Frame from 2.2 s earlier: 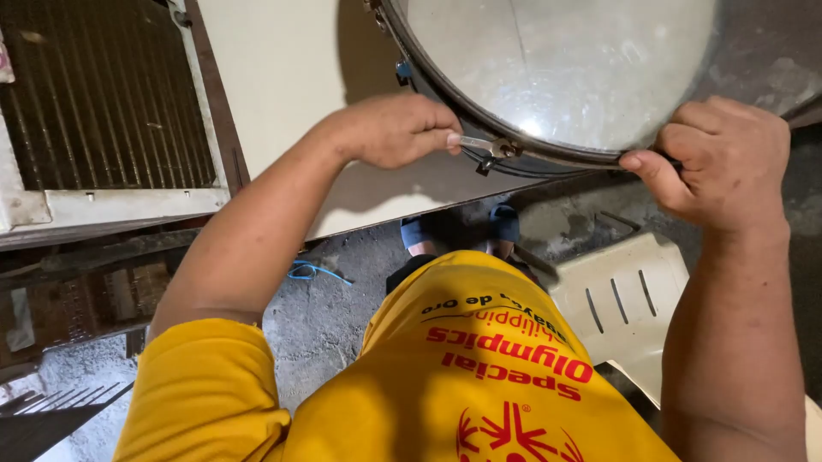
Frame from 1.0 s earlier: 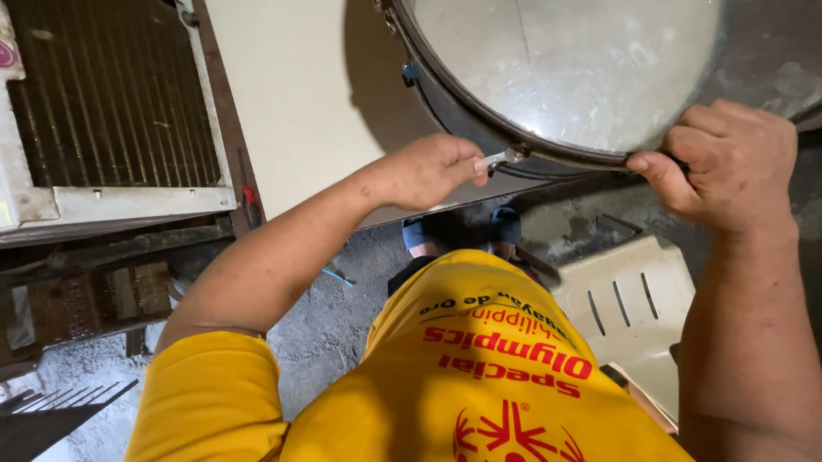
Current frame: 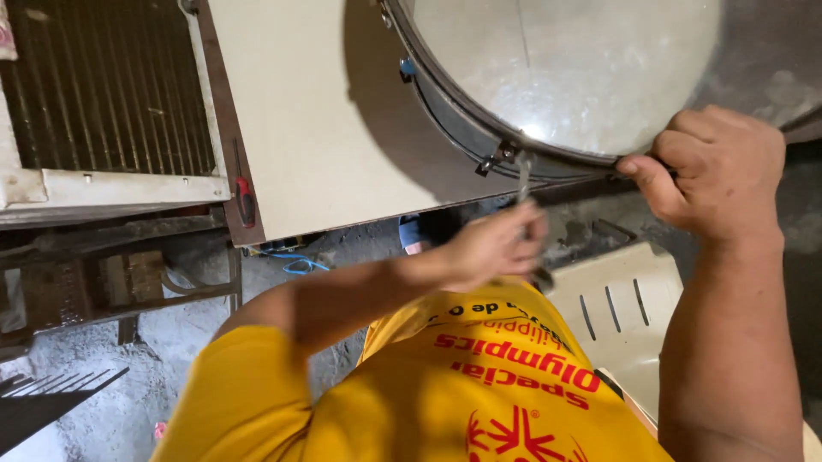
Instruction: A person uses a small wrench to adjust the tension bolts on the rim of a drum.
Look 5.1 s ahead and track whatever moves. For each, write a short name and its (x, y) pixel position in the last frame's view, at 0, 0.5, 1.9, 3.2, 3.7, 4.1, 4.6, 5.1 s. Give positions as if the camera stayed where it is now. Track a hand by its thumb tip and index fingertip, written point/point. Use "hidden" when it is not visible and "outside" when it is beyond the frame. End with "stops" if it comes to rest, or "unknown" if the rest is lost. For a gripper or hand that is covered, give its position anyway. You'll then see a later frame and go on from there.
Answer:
small silver wrench: (524, 184) (470, 159) (474, 153) (529, 200) (586, 197) (509, 211) (470, 145) (476, 143)
left hand: (528, 204)/(539, 238) (455, 160)/(448, 167) (460, 155)/(460, 166) (527, 198)/(563, 214) (613, 196)/(654, 193) (488, 225)/(487, 224) (455, 141)/(448, 140) (461, 135)/(453, 144)

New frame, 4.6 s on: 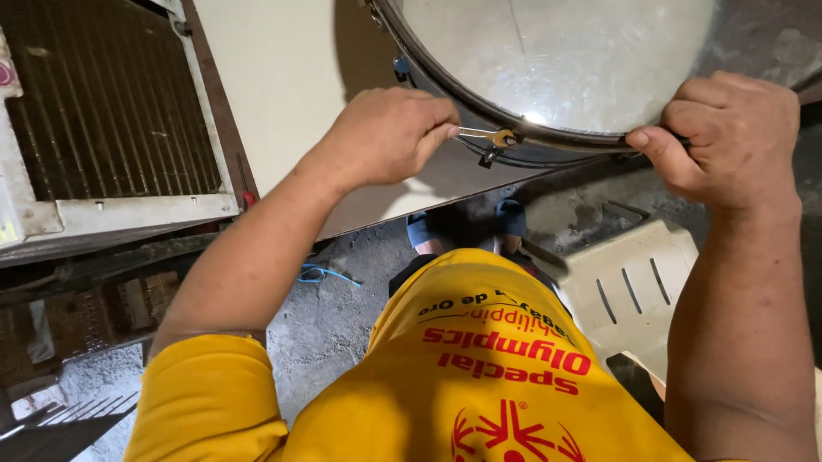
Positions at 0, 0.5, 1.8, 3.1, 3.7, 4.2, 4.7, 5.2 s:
small silver wrench: (471, 133) (477, 131) (478, 150) (475, 137) (489, 160) (524, 175) (587, 167) (496, 188)
left hand: (456, 130)/(449, 131) (462, 124)/(455, 135) (461, 153)/(464, 173) (463, 135)/(460, 157) (482, 164)/(486, 197) (521, 177)/(558, 197) (586, 153)/(634, 156) (482, 204)/(477, 211)

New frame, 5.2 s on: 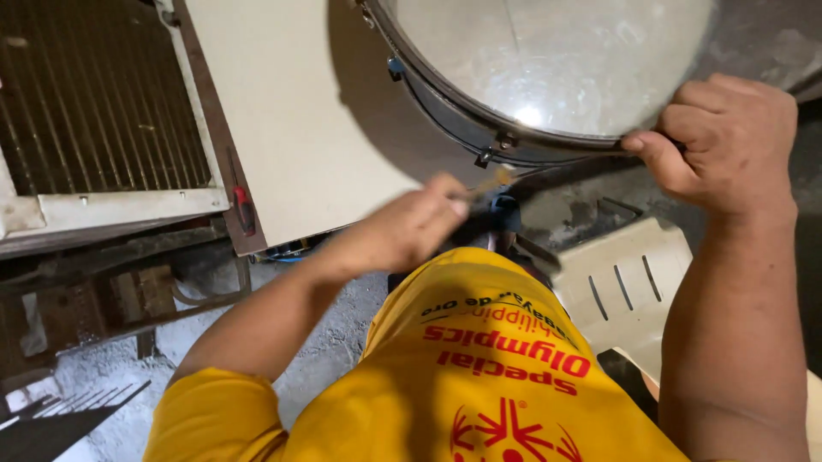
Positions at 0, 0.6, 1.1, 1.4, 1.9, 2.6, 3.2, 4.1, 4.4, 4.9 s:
small silver wrench: (480, 189) (463, 136) (469, 153) (473, 155) (504, 171) (554, 194) (460, 136) (494, 164) (544, 181) (565, 191)
left hand: (466, 205)/(462, 212) (445, 129)/(438, 140) (458, 156)/(467, 153) (459, 161)/(470, 165) (502, 181)/(530, 203) (562, 220)/(588, 228) (443, 136)/(440, 144) (489, 183)/(504, 200) (544, 174)/(584, 169) (577, 227)/(597, 241)
right hand: (622, 128)/(686, 147) (626, 127)/(687, 150) (627, 124)/(691, 151) (631, 126)/(686, 146) (632, 124)/(693, 148) (632, 123)/(688, 147) (630, 123)/(693, 149) (635, 126)/(691, 147) stops

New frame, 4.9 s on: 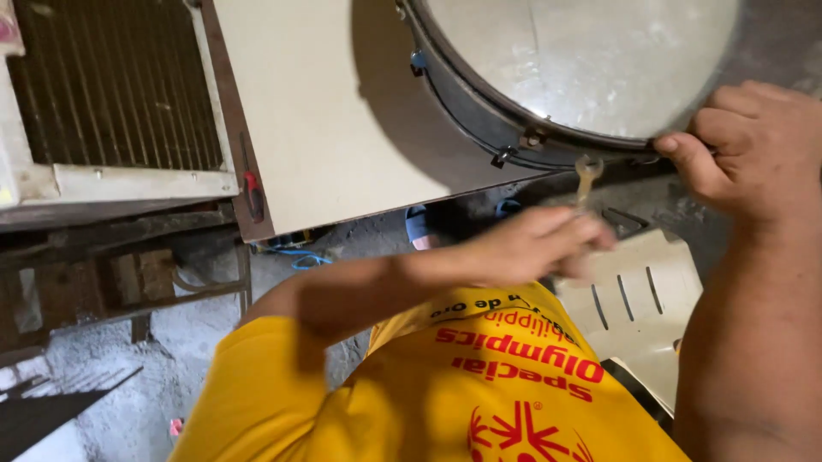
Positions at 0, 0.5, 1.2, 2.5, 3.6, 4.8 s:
small silver wrench: (583, 193) (486, 139) (497, 147) (527, 188) (499, 145) (521, 171)
left hand: (594, 228)/(612, 244) (469, 137)/(469, 140) (487, 150)/(487, 165) (514, 207)/(530, 211) (488, 147)/(488, 162) (507, 194)/(522, 197)

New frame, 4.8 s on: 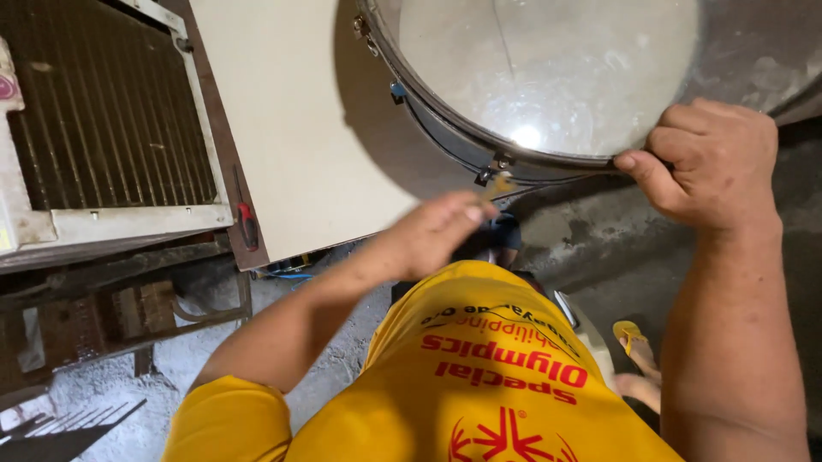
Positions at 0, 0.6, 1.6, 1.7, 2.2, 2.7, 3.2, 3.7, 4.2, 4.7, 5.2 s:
small silver wrench: (492, 191) (464, 164) (483, 177) (490, 179) (563, 189) (556, 194) (602, 223) (465, 166) (474, 164) (499, 180) (589, 195)
left hand: (479, 213)/(497, 215) (454, 167)/(451, 175) (477, 185)/(482, 207) (484, 189)/(495, 213) (549, 171)/(584, 182) (551, 183)/(575, 189) (610, 252)/(642, 272) (451, 169)/(453, 170) (466, 164)/(466, 171) (496, 194)/(515, 203) (570, 178)/(600, 189)

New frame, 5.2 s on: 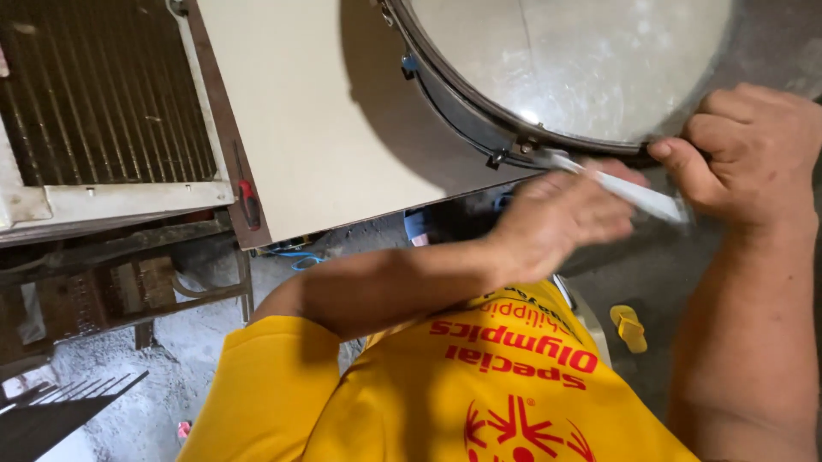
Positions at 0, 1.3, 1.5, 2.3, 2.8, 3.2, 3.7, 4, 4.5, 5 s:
small silver wrench: (616, 186) (498, 151) (512, 161) (579, 205) (496, 155) (501, 148) (503, 152) (511, 158) (570, 200) (488, 204)
left hand: (597, 168)/(628, 180) (495, 153)/(492, 165) (512, 171)/(520, 180) (564, 215)/(586, 217) (487, 159)/(479, 171) (490, 148)/(481, 169) (494, 151)/(485, 173) (507, 162)/(503, 187) (555, 171)/(587, 186) (497, 220)/(508, 230)
right hand: (652, 129)/(708, 157) (647, 135)/(709, 166) (647, 136)/(705, 161) (650, 135)/(712, 164) (650, 137)/(711, 162) (650, 136)/(710, 161) (648, 138)/(710, 166) (653, 137)/(712, 166) (656, 134)/(711, 159) (597, 198)/(589, 193)

